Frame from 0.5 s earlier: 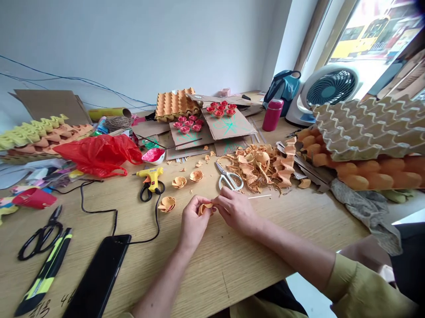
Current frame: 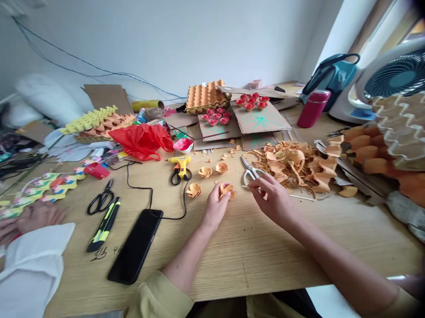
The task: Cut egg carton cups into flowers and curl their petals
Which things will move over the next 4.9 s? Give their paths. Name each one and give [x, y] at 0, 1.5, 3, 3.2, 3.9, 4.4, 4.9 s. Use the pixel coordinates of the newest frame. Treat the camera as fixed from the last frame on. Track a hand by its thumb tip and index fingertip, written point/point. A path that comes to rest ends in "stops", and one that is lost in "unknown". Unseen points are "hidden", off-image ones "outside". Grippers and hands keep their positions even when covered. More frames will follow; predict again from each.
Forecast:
orange egg carton flower: [226, 191] [234, 195] [233, 198] stops
left hand: [229, 192]/[230, 186] [232, 195]/[238, 191] [234, 197]/[235, 188] [235, 196]/[234, 190] [235, 196]/[237, 197] stops
right hand: [251, 188]/[249, 191] [243, 194]/[237, 193] [244, 195]/[236, 195] [245, 196]/[236, 197] [242, 195]/[238, 195] stops

